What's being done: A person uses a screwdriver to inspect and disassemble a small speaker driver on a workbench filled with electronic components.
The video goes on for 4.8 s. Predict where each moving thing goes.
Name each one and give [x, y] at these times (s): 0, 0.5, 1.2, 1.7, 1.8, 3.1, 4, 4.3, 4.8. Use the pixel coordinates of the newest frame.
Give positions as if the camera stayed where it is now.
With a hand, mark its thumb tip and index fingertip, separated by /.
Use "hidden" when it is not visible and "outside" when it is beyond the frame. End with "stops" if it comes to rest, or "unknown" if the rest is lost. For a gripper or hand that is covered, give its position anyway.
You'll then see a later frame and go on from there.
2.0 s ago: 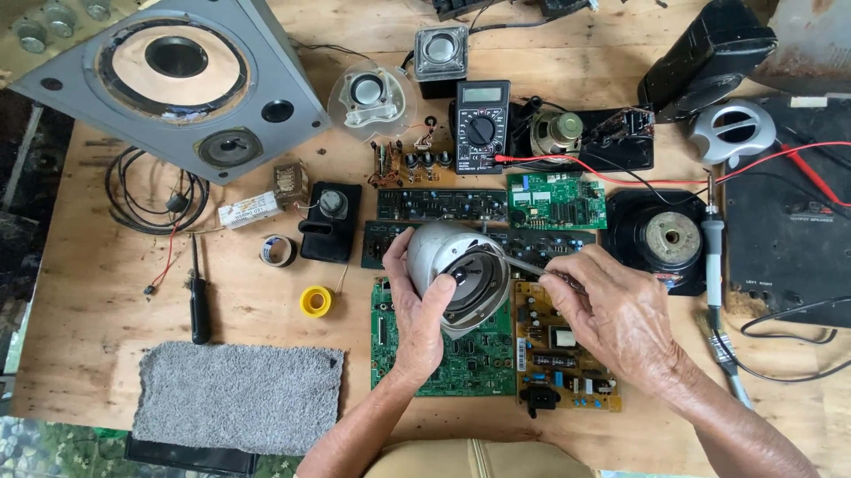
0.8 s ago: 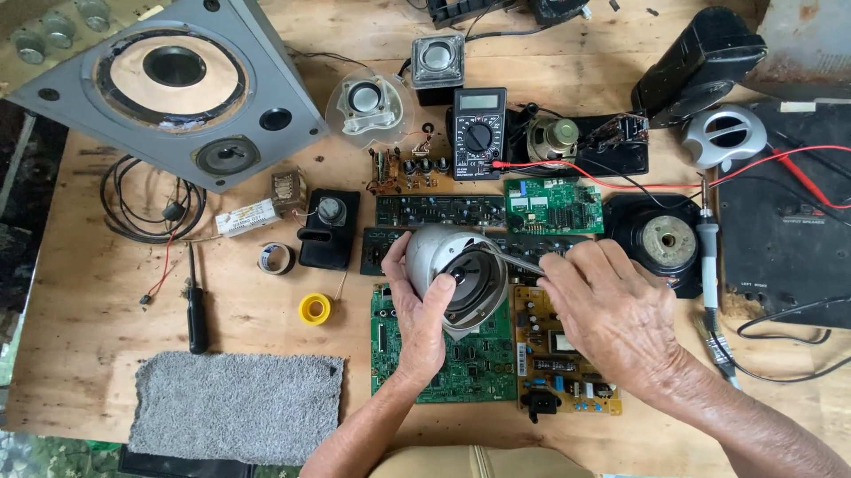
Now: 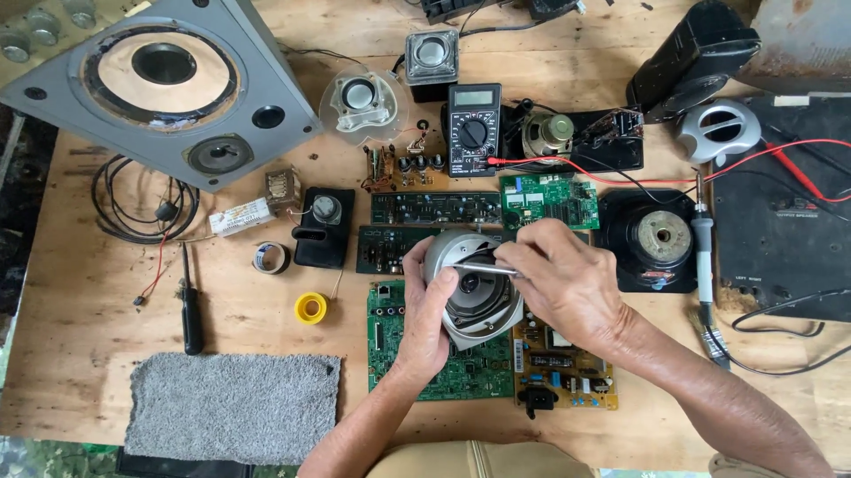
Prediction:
silver metal screwdriver: [505, 271] [494, 283] [490, 282] [492, 279] [492, 281] [496, 294] [628, 275] [644, 313] [690, 306]
left hand: [453, 270]/[434, 240] [433, 266]/[438, 244] [429, 272]/[439, 248] [431, 274]/[441, 249] [431, 274]/[440, 249] [443, 275]/[447, 250] [437, 270]/[445, 243] stops
right hand: [513, 260]/[503, 252] [511, 257]/[502, 255] [503, 271]/[511, 269] [505, 274]/[512, 271] [507, 277]/[509, 270] [513, 275]/[518, 277] [638, 288]/[646, 272] [650, 319]/[650, 307] [671, 316]/[687, 302]

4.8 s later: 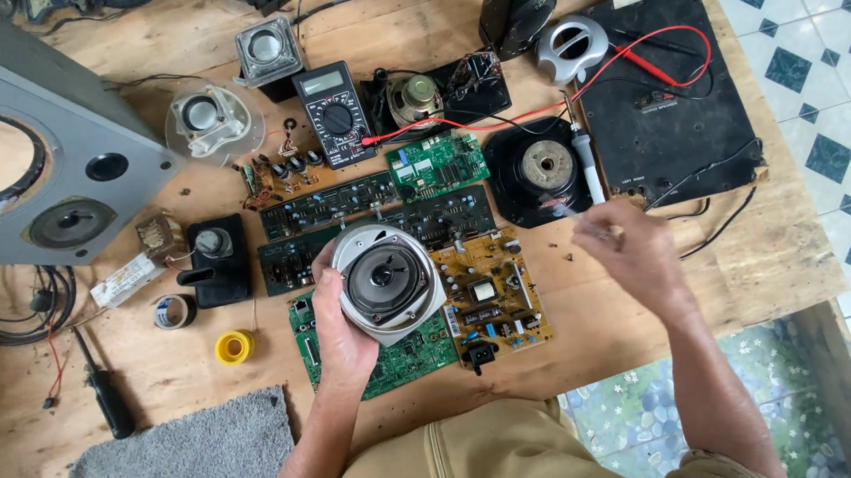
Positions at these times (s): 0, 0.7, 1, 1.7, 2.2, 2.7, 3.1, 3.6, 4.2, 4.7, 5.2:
small silver egg-shaped speaker: [387, 281] [367, 276] [359, 269] [348, 269] [343, 271] [341, 264] [331, 268] [317, 271] [311, 269] [304, 271] [304, 272]
silver metal screwdriver: [588, 223] [457, 239] [423, 296] [417, 312] [419, 306] [419, 309] [423, 317] [416, 323] [410, 311] [395, 315] [399, 318]
left hand: [327, 268]/[341, 240] [292, 273]/[344, 241] [310, 287]/[314, 233] [307, 289]/[298, 236] [311, 293]/[290, 238] [319, 283]/[290, 233] [305, 299]/[272, 236] [287, 316]/[251, 241] [293, 306]/[245, 246] [282, 307]/[241, 248] [294, 314]/[239, 250]
right hand: [575, 237]/[583, 220] [491, 268]/[465, 240] [459, 302]/[430, 281] [450, 314]/[429, 301] [444, 309]/[430, 298] [446, 320]/[437, 298] [438, 332]/[451, 350] [436, 326]/[426, 351] [430, 321]/[414, 295] [417, 326]/[396, 301] [412, 326]/[413, 350]

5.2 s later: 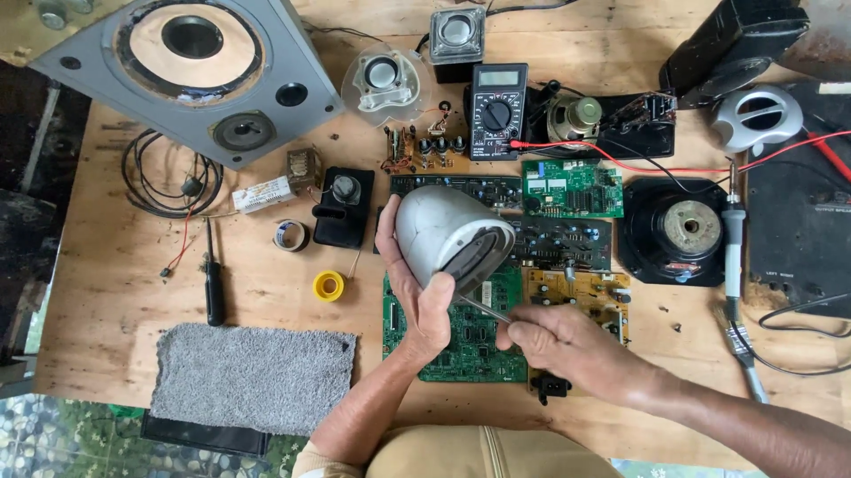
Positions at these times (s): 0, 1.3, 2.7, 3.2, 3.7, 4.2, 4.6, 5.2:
small silver egg-shaped speaker: [453, 243] [432, 240] [453, 245] [435, 242] [439, 245] [445, 247] [444, 246] [430, 242]
left hand: [444, 277]/[396, 202] [413, 279]/[365, 201] [444, 270]/[400, 208] [404, 267]/[373, 206] [413, 284]/[373, 206] [424, 292]/[382, 210] [431, 282]/[380, 207] [403, 286]/[362, 207]
right hand: [514, 330]/[503, 353] [512, 327]/[500, 360] [537, 309]/[533, 305] [521, 323]/[499, 294] [513, 341]/[499, 316] [514, 344]/[493, 326] [529, 317]/[514, 298] [520, 332]/[511, 314]

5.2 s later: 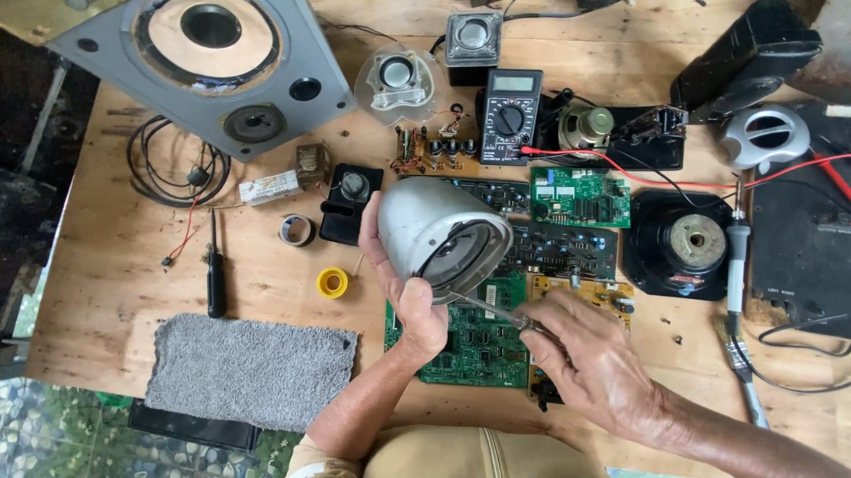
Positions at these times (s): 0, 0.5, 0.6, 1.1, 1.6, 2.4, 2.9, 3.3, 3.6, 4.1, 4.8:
small silver egg-shaped speaker: [444, 239] [446, 241] [447, 242] [454, 248] [453, 248] [459, 249] [459, 250] [456, 245] [447, 241] [448, 244] [442, 247]
silver metal screwdriver: [508, 316] [503, 338] [503, 341] [503, 352] [506, 354] [506, 350] [504, 348] [507, 328] [502, 315] [503, 316] [545, 291]
left hand: [417, 281]/[375, 201] [414, 291]/[378, 201] [420, 292]/[377, 203] [407, 291]/[390, 202] [407, 287]/[389, 202] [422, 288]/[398, 202] [440, 307]/[395, 209] [440, 299]/[388, 204] [431, 288]/[378, 203] [414, 278]/[383, 202] [412, 286]/[372, 206]
right hand: [528, 334]/[519, 315] [523, 334]/[492, 366] [518, 337]/[483, 358] [519, 346]/[493, 370] [525, 354]/[495, 373] [523, 347]/[496, 367] [524, 350]/[496, 365] [531, 340]/[507, 339] [523, 332]/[519, 314] [523, 325]/[510, 322] [569, 319]/[552, 300]

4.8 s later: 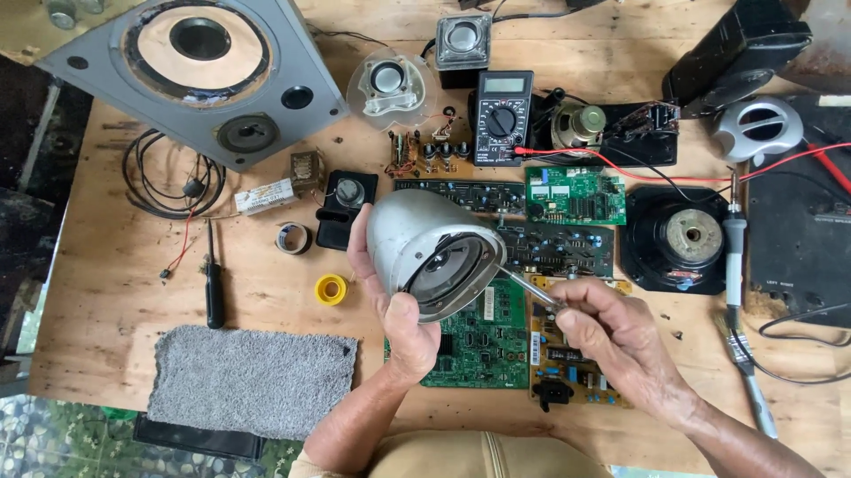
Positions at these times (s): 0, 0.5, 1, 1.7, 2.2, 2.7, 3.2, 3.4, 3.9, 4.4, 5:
small silver egg-shaped speaker: [435, 254] [438, 255] [440, 254] [442, 255] [438, 258] [426, 251] [415, 246] [417, 249] [412, 246] [414, 252] [423, 249]
silver metal screwdriver: [541, 293] [539, 293] [543, 291] [546, 290] [540, 284] [532, 276] [524, 266] [524, 272] [520, 261] [526, 267] [535, 266]
left hand: [404, 295]/[364, 215] [410, 298]/[366, 217] [415, 301]/[368, 217] [421, 296]/[372, 215] [442, 311]/[364, 225] [424, 294]/[359, 220] [415, 290]/[343, 219] [444, 309]/[334, 216] [422, 289]/[336, 211] [430, 305]/[332, 226] [423, 297]/[345, 217]
right hand: [566, 320]/[548, 302] [558, 310]/[538, 307] [554, 309]/[556, 286] [556, 305]/[555, 284] [549, 295]/[544, 288] [525, 283]/[553, 272] [550, 274]/[545, 255] [542, 296]/[526, 284] [553, 274]/[517, 252] [546, 267]/[525, 283] [549, 271]/[547, 275]

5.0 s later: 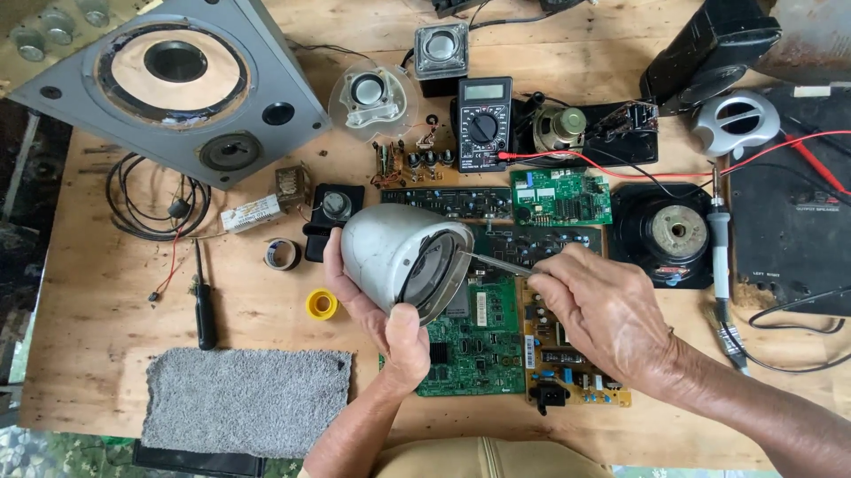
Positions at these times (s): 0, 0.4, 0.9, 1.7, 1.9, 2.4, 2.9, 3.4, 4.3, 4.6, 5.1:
small silver egg-shaped speaker: [407, 262] [408, 261] [408, 261] [413, 270] [416, 271] [418, 270] [420, 273] [418, 275] [417, 273] stops
silver metal screwdriver: [521, 271] [523, 275] [538, 280] [523, 302] [526, 301] [525, 299] [526, 301] [527, 300] [527, 288] [534, 282] [534, 285]
left hand: [409, 310]/[328, 233] [394, 300]/[331, 229] [355, 290]/[342, 235] [379, 317]/[339, 236] [384, 321]/[341, 237] [370, 311]/[348, 233] [382, 319]/[349, 236] [405, 333]/[342, 245] [405, 321]/[345, 241] [416, 331]/[341, 248] [415, 313]/[351, 239]
right hand: [535, 275]/[535, 279] [547, 289]/[540, 271] [545, 296]/[549, 268] [543, 317]/[538, 313] [545, 316]/[539, 308] [544, 312]/[537, 312] [548, 311]/[534, 313] [550, 309]/[524, 306] [527, 299]/[537, 274] [545, 292]/[548, 281] [544, 285]/[547, 274]

